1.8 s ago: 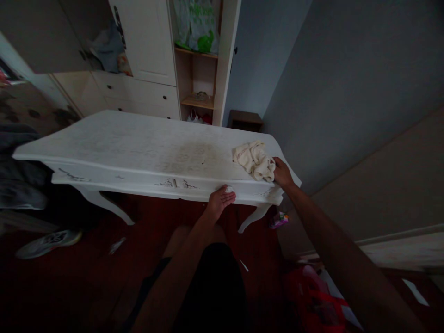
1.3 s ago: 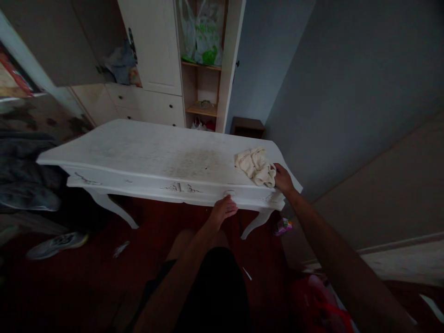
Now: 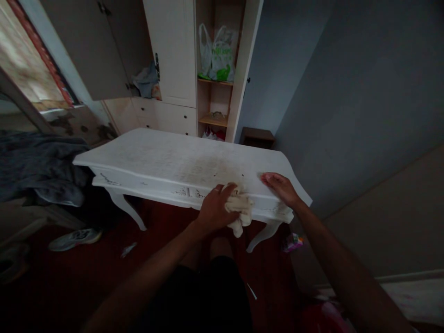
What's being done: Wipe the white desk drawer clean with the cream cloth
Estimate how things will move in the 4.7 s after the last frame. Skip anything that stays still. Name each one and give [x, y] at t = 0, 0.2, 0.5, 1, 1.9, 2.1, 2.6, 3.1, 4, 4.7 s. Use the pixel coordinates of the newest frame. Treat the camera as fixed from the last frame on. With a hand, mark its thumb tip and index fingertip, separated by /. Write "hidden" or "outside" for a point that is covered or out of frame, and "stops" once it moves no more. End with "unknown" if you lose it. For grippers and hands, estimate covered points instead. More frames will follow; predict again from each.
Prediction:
cream cloth: [239, 207] [250, 219] [280, 215] [262, 212] [233, 207] [241, 211] [280, 213] [264, 213] [211, 202] hidden
left hand: [238, 212]/[237, 185] [246, 231]/[248, 205] [274, 225]/[290, 211] [257, 222]/[269, 207] [233, 209]/[217, 201] [241, 209]/[230, 207] [275, 210]/[285, 205] [253, 205]/[261, 198] [211, 205]/[201, 198] unknown
right hand: [267, 176]/[263, 175] [266, 176]/[265, 176] [270, 173]/[270, 174] stops

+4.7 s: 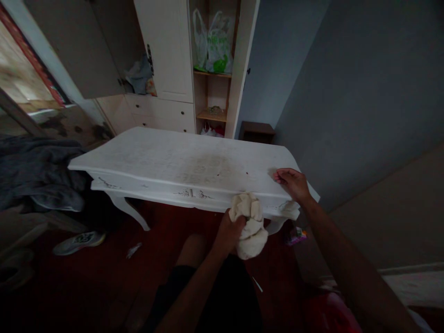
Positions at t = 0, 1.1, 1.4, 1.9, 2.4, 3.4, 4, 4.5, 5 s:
white desk drawer: [228, 199] [228, 199] [228, 199] [228, 199] [241, 202] [244, 229] [243, 244] stops
right hand: [278, 171]/[278, 172] [279, 171]/[278, 173] [280, 171]/[280, 173] [251, 206]/[251, 211] [244, 198]/[240, 203] [248, 258]/[237, 269] [243, 294]/[231, 307] [239, 291]/[228, 289] [233, 289]/[232, 279]

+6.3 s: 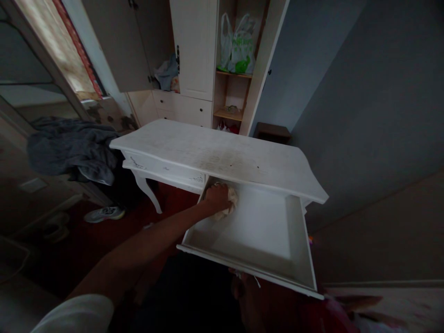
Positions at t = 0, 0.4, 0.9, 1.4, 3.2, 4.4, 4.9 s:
cream cloth: [229, 201] [229, 196] [245, 195] [262, 204] [280, 264] [224, 242] [226, 196]
white desk drawer: [253, 234] [251, 232] [249, 232] [244, 231] [241, 227] hidden [254, 236]
left hand: [232, 203]/[224, 189] [233, 192]/[227, 189] [252, 195]/[246, 187] [286, 203]/[278, 194] [281, 268]/[296, 272] [217, 252]/[223, 235] [216, 199]/[225, 198]
right hand: [244, 268]/[232, 272] [242, 269]/[232, 274] [242, 271]/[230, 278] [240, 270]/[235, 290] [238, 271]/[235, 287] unknown

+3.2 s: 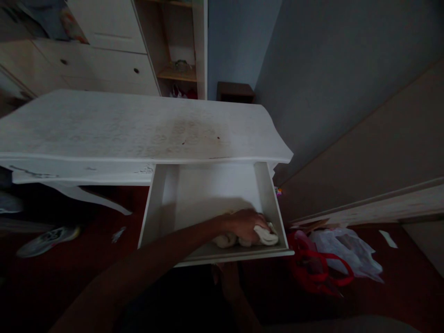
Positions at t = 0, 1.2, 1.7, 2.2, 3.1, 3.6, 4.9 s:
cream cloth: [255, 233] [192, 239] [183, 186] [189, 180] [199, 177] [204, 207] [180, 208]
white desk drawer: [214, 211] hidden [228, 216] stops
left hand: [256, 239]/[269, 237] [185, 257]/[190, 231] [172, 194]/[184, 189] [179, 179]/[187, 176] [199, 173]/[189, 168] [215, 213]/[204, 200] [187, 166]/[177, 158]

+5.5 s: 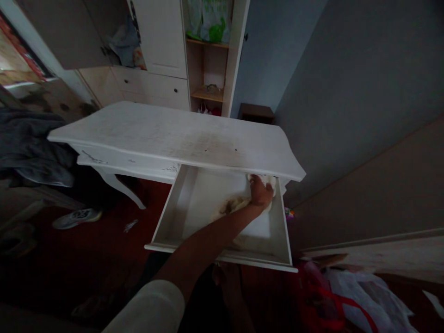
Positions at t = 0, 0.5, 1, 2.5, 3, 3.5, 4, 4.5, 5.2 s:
cream cloth: [243, 205] [253, 210] [248, 221] [192, 231] [185, 218] [188, 192] [197, 213] [205, 194] [209, 187]
left hand: [266, 183]/[251, 174] [269, 191]/[274, 180] [266, 209]/[284, 194] [175, 242]/[196, 260] [166, 221]/[180, 223] [176, 178]/[187, 167] [194, 231]/[200, 204] [206, 198]/[201, 175] [204, 176]/[204, 172]

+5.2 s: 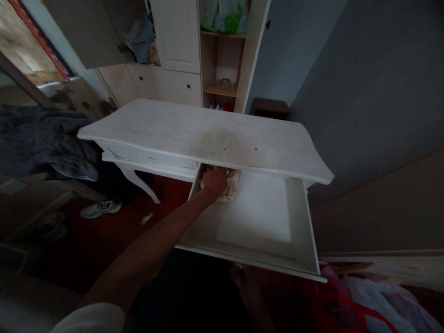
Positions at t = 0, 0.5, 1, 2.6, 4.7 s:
cream cloth: [227, 186] [251, 195] [267, 198] [218, 220] [267, 227]
white desk drawer: [250, 221] [247, 218] [234, 221] [250, 216] [239, 214]
left hand: [222, 174]/[221, 171] [265, 181]/[266, 179] [290, 193]/[291, 192] [209, 224]/[225, 212] [312, 235]/[323, 222]
right hand: [242, 259]/[239, 271] [241, 263]/[237, 277] [234, 266]/[233, 289] [243, 259]/[240, 277] [240, 257]/[232, 264]

